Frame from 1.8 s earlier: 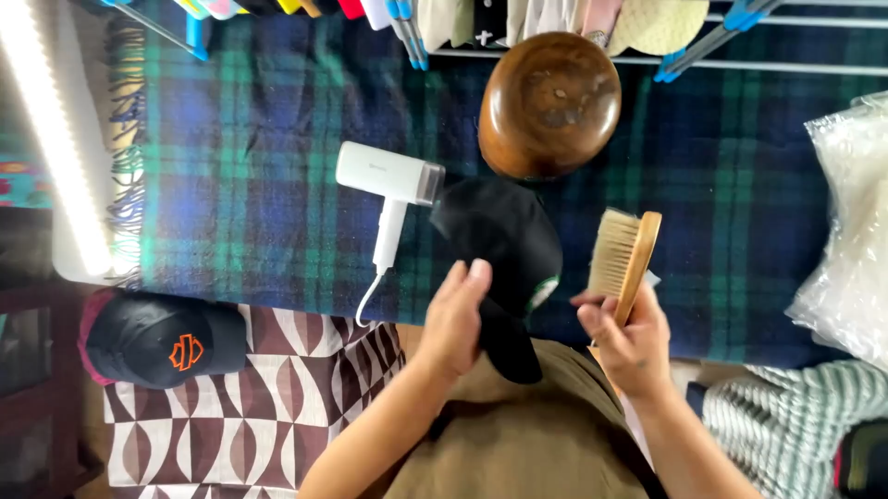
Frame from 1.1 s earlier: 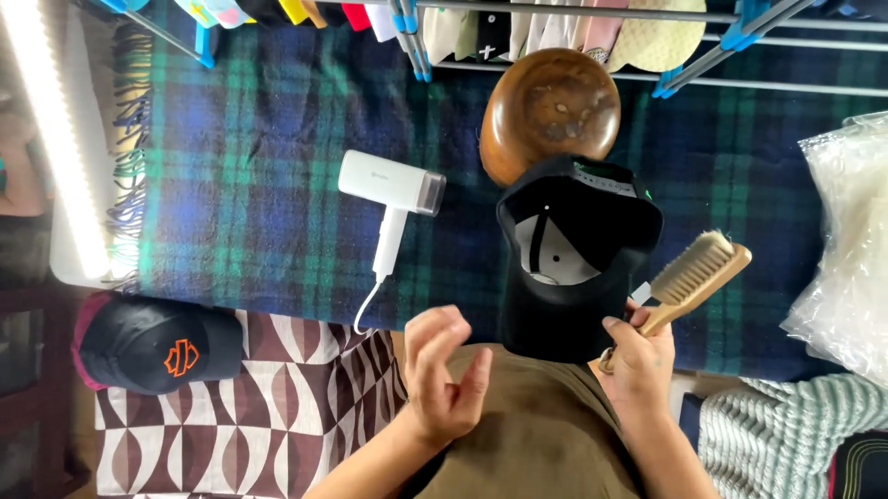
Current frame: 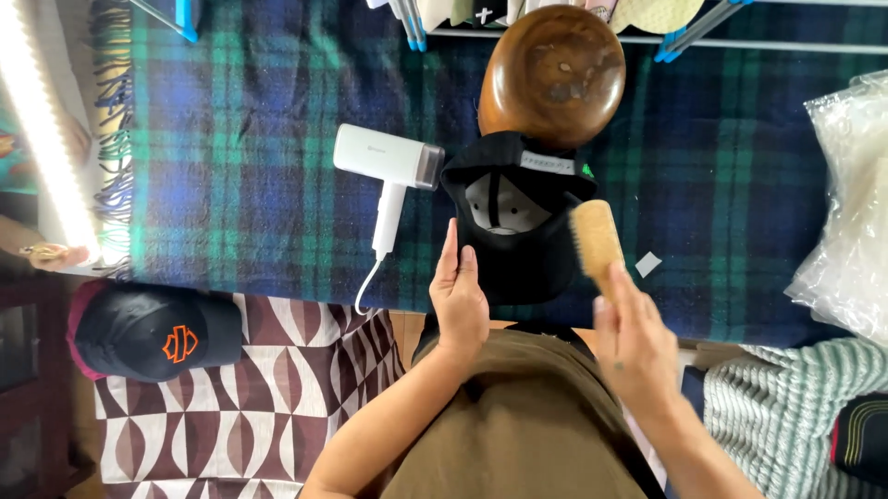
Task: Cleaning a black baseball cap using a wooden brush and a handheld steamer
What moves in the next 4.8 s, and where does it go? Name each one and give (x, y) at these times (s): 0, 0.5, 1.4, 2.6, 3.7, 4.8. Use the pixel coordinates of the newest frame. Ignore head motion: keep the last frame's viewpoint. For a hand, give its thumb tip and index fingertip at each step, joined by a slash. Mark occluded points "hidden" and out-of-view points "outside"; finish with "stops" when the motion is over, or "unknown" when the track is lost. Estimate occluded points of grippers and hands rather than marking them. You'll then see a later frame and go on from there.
black baseball cap with green lettering: (519, 219) (501, 210) (534, 253) (534, 209) (564, 191) (594, 189)
wooden brush: (601, 252) (539, 274) (557, 170) (579, 232) (571, 253) (564, 215)
left hand: (464, 254)/(448, 225) (448, 259)/(428, 227) (508, 215)/(533, 210) (483, 222)/(467, 186) (517, 207)/(511, 176) (542, 201)/(549, 166)
right hand: (600, 302)/(615, 260) (577, 312)/(572, 277) (551, 217)/(569, 200) (591, 288)/(598, 243) (598, 307)/(589, 267) (585, 243)/(565, 215)

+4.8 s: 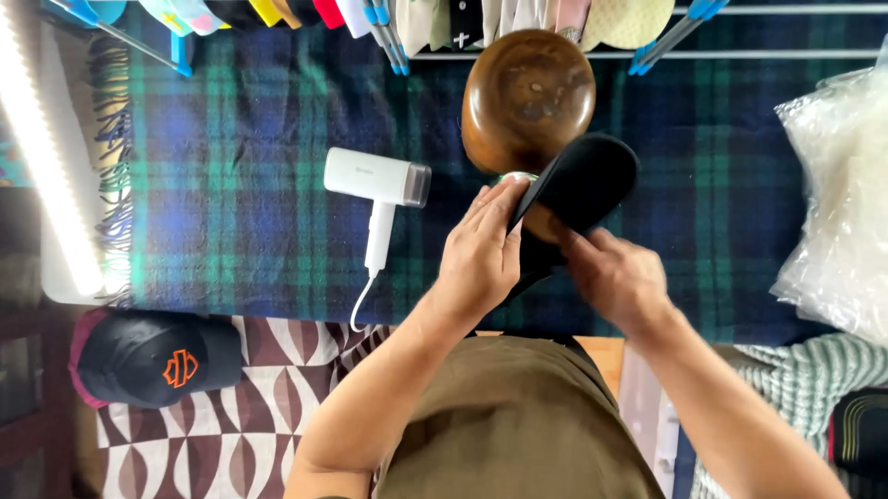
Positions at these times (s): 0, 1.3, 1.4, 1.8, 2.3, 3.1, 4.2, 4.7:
black baseball cap with green lettering: (569, 201) (537, 263) (547, 257) (558, 250) (552, 226) (529, 249) (471, 250) (524, 236)
wooden brush: (547, 226) (560, 138) (535, 140) (599, 81) (538, 215) (520, 249) (604, 230) (600, 166)
left hand: (520, 215)/(525, 181) (458, 285)/(430, 256) (468, 285)/(435, 226) (506, 267)/(495, 233) (501, 282)/(487, 253) (479, 286)/(485, 238) (430, 274)/(436, 243) (501, 323)/(533, 292)
right hand: (567, 252)/(547, 227) (624, 217)/(644, 217) (618, 224)/(633, 217) (579, 197)/(612, 155) (556, 292)/(555, 273) (562, 302)/(557, 283) (590, 261)/(617, 251) (571, 220)/(571, 204)

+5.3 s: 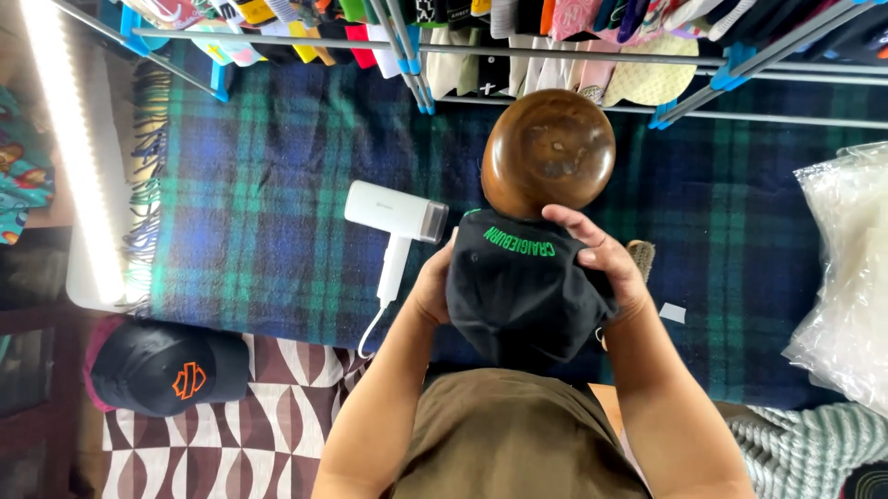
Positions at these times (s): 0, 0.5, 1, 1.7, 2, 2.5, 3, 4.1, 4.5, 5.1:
black baseball cap with green lettering: (524, 284) (523, 330) (523, 330) (523, 330) (510, 353) (541, 254) (535, 257) stops
round wooden hat block: (549, 152) (554, 148) (544, 193) (537, 233) (537, 236) (537, 236) hidden hidden hidden hidden
left hand: (447, 239)/(486, 236) (516, 196)/(473, 160) (529, 240)/(478, 195) (513, 273)/(471, 234) (477, 306)/(476, 304) (491, 212)/(493, 183) (480, 201)/(503, 181) (524, 182)/(531, 170) (511, 177)/(525, 179) (483, 202)/(493, 184)
right hand: (579, 257)/(551, 207) (587, 152)/(605, 127) (584, 198)/(603, 164) (577, 236)/(599, 207) (575, 352)/(574, 341) (587, 212)/(592, 189) (574, 198)/(566, 192) (583, 199)/(567, 178) (576, 182)/(551, 180) (603, 234)/(591, 206)

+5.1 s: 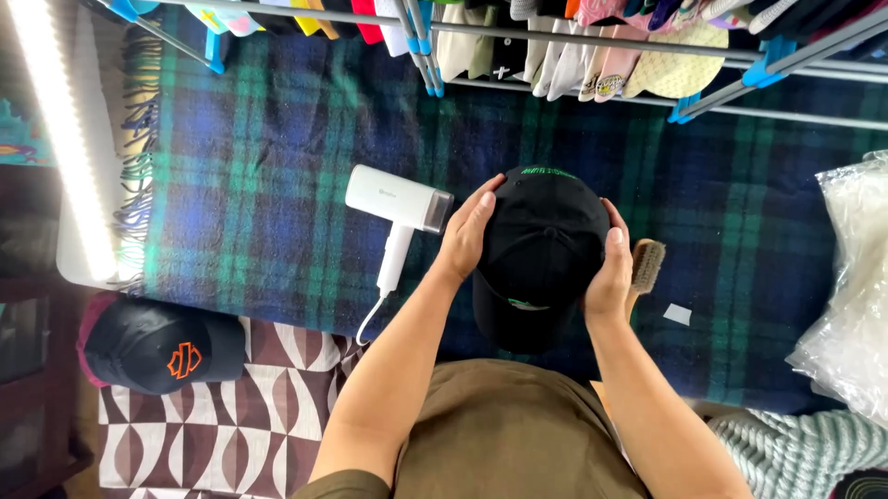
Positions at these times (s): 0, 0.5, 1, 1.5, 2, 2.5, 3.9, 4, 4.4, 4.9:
wooden brush: (641, 277) (641, 277) (641, 277) (641, 277) (638, 281) (540, 208) (626, 210) (632, 193) (621, 211) (647, 202)
left hand: (489, 194)/(500, 174) (476, 291)/(481, 281) (463, 275)/(453, 251) (522, 178)/(531, 169) (482, 300)/(448, 265) (537, 300)/(511, 261) (528, 294)/(515, 261) (527, 292)/(515, 261) (521, 296)/(486, 244) (524, 298)/(486, 240)
right hand: (614, 234)/(602, 203) (572, 309)/(577, 290) (582, 307)/(583, 291) (608, 215)/(592, 191) (610, 322)/(644, 307) (570, 209)/(604, 247) (657, 238)/(649, 215) (656, 231)/(656, 204) (642, 256)/(639, 232) (672, 238)/(674, 216)

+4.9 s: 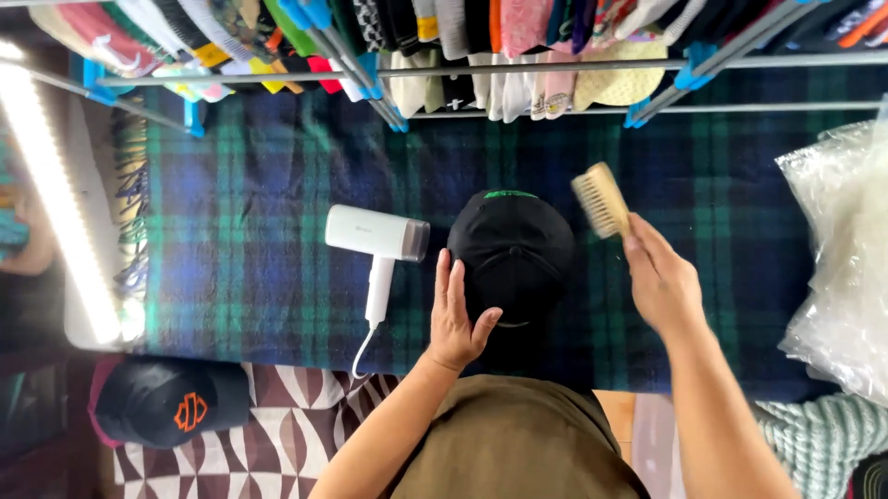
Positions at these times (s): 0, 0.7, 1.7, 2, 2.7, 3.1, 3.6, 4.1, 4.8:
wooden brush: (608, 207) (611, 268) (534, 311) (578, 275) (637, 242) (472, 231) (444, 212) (436, 227) (413, 261)
left hand: (499, 313)/(456, 261) (498, 311)/(455, 262) (464, 318)/(472, 317) (461, 319)/(469, 324) (450, 328)/(448, 321) (476, 278)/(447, 236) (449, 224)/(431, 226) (424, 243)/(426, 226) (411, 287)/(403, 262)
right hand: (635, 238)/(635, 217) (628, 317)/(632, 289) (553, 343)/(560, 319) (600, 321)/(603, 298) (638, 288)/(646, 281) (510, 329)/(514, 302) (585, 244)/(590, 235) (552, 202)/(543, 194) (538, 204)/(541, 193)

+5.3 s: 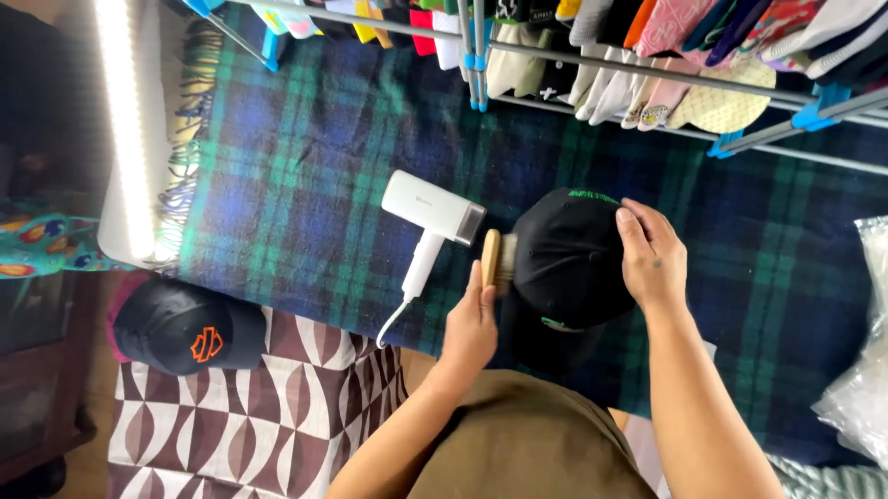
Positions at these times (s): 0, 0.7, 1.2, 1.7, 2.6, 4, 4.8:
wooden brush: (495, 265) (590, 253) (542, 188) (524, 181) (531, 187) (568, 309) (508, 359)
left hand: (493, 292)/(479, 262) (565, 281)/(566, 238) (522, 202)/(527, 182) (500, 199)/(511, 171) (509, 198)/(511, 180) (578, 349)/(565, 334) (475, 293)/(505, 300)
right hand: (624, 211)/(624, 203) (650, 216)/(628, 208) (655, 238)/(633, 230) (653, 243)/(635, 236) (656, 258)/(641, 251) (563, 362)/(562, 327) (535, 386)/(547, 372)

